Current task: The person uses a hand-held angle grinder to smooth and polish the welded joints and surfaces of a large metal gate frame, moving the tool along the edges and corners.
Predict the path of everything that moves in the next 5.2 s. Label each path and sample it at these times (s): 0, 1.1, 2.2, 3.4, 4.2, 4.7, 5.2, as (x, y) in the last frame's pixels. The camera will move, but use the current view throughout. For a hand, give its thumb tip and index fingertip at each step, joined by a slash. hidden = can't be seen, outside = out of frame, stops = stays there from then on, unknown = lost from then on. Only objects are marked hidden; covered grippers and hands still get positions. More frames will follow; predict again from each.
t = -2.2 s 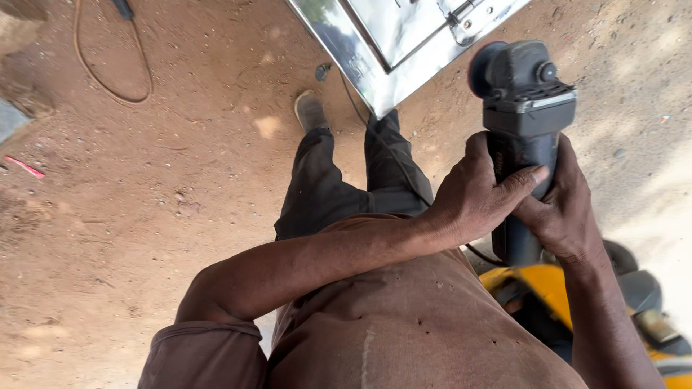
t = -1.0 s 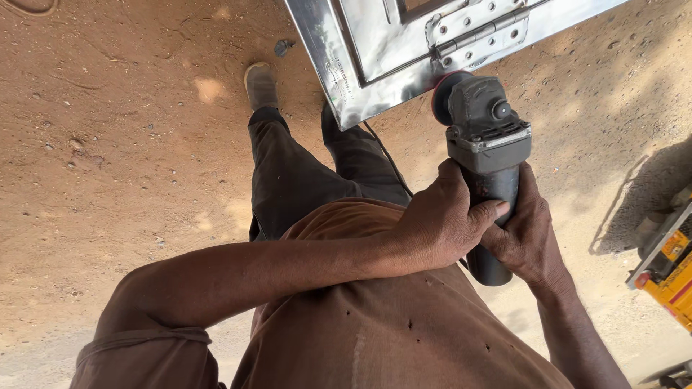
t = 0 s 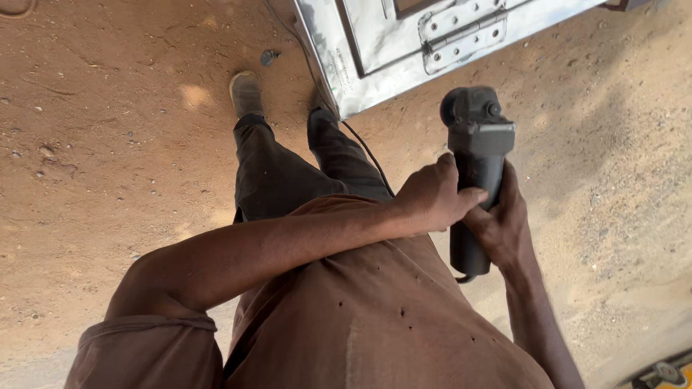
black and grey corded angle grinder: (477, 173) (464, 162) (469, 168) (495, 151) (476, 167) (497, 162) (514, 152)
left hand: (487, 200)/(454, 172) (486, 192)/(436, 169) (484, 203)/(433, 168) (509, 186)/(456, 150) (498, 198)/(437, 166) (530, 183)/(500, 175) (549, 161)/(534, 171)
right hand: (463, 203)/(490, 160) (440, 204)/(469, 159) (443, 210)/(476, 161) (464, 190)/(495, 155) (451, 205)/(481, 164) (483, 202)/(517, 134) (501, 185)/(518, 129)

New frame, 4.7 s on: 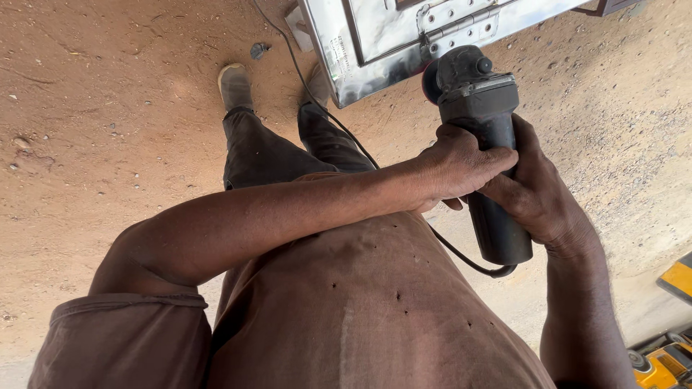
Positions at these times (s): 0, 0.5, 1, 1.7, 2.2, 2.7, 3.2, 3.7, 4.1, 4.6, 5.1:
black and grey corded angle grinder: (486, 140) (501, 131) (512, 128) (542, 101) (536, 98) (544, 106) (556, 28) outside outside outside outside
left hand: (517, 159)/(487, 154) (534, 137)/(519, 150) (547, 143)/(524, 142) (568, 125)/(526, 106) (556, 123)/(515, 110) (554, 139)/(520, 101) (527, 101)/(508, 69) (360, 38)/(292, 23) (354, 48)/(310, 26) (352, 48)/(320, 27) (350, 45)/(335, 39)
right hand: (475, 177)/(504, 114) (491, 160)/(504, 109) (501, 169)/(516, 109) (523, 131)/(552, 90) (503, 135)/(547, 94) (512, 141)/(551, 100) (528, 71)/(572, 17) (557, 28)/outside (566, 12)/outside (551, 8)/outside (548, 12)/outside

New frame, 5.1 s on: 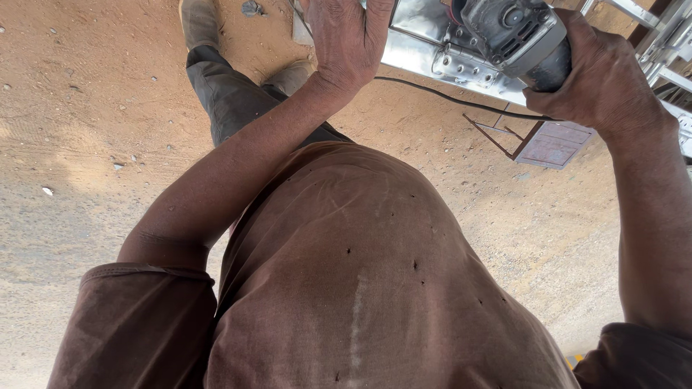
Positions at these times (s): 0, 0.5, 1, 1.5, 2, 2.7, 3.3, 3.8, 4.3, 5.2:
black and grey corded angle grinder: (530, 48) (525, 50) (537, 50) (520, 46) (530, 55) (540, 59) (545, 51) (554, 60) (540, 52) (529, 125)
left hand: outside outside/(374, 5) outside/(373, 9) outside/(368, 7) unknown
right hand: (532, 95)/(560, 12) (529, 99)/(554, 6) (543, 103)/(574, 21) (530, 95)/(543, 5) (522, 94)/(561, 33) (544, 102)/(575, 36) (549, 94)/(576, 24) (556, 105)/(588, 32) (545, 101)/(576, 27) (504, 155)/(547, 123)

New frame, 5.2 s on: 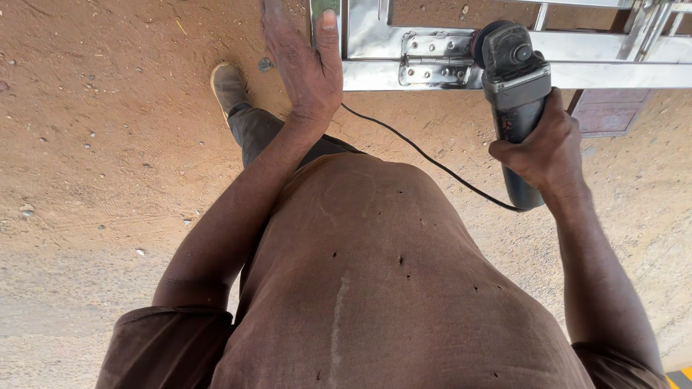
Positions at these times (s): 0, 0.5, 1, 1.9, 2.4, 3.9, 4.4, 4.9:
black and grey corded angle grinder: (518, 107) (520, 90) (538, 54) (490, 142) (422, 166) (463, 149) (406, 155) (426, 154)
left hand: (328, 25)/outside (322, 23)/outside (333, 29)/(300, 0) (329, 19)/outside (318, 18)/outside (175, 41)/(144, 48) (147, 25)/(111, 31) (137, 11)/(106, 18)
right hand: (499, 142)/(537, 100) (506, 123)/(542, 81) (543, 96)/(570, 35) (458, 159)/(503, 136) (393, 175)/(439, 156) (429, 164)/(469, 136) (378, 175)/(422, 144) (396, 166)/(435, 142)

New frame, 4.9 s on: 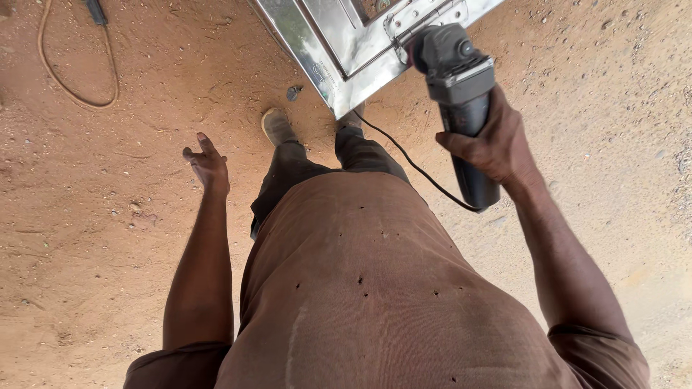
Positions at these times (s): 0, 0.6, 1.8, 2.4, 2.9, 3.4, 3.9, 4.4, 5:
black and grey corded angle grinder: (464, 110) (479, 104) (522, 10) outside outside outside outside (427, 45) (399, 82)
left hand: (198, 132)/(184, 147) (199, 129)/(185, 143) (240, 157)/(228, 174) (259, 174)/(254, 187) (256, 183)/(254, 197) (258, 155)/(248, 172) (264, 149)/(250, 166) (355, 152)/(353, 151) (410, 93)/(408, 98)
right hand: (441, 138)/(468, 92) (450, 132)/(478, 94) (504, 49)/outside (482, 19)/outside (503, 21)/outside (532, 36)/outside (506, 39)/outside (425, 82)/(434, 22) (375, 103)/(407, 74)

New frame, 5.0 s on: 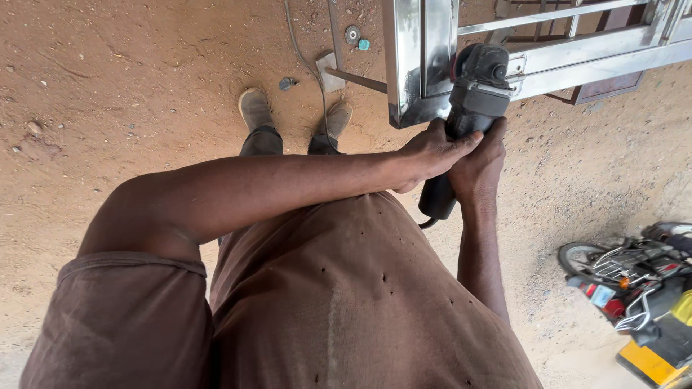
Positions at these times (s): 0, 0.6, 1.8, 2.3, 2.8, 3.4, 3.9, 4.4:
black and grey corded angle grinder: (468, 122) (452, 123) (479, 76) (492, 64) (497, 75) (488, 74) (457, 146) (450, 150)
left hand: (485, 135)/(455, 137) (470, 134)/(442, 146) (515, 90)/(502, 90) (529, 78)/(531, 77) (539, 102)/(524, 86) (531, 90)/(522, 85) (489, 168)/(463, 154) (483, 176)/(462, 156)
right hand: (444, 131)/(478, 119) (420, 164)/(457, 127) (468, 125)/(477, 91) (481, 115)/(492, 83) (479, 146)/(497, 98) (476, 138)/(489, 98) (451, 199)/(459, 159) (454, 191)/(444, 166)

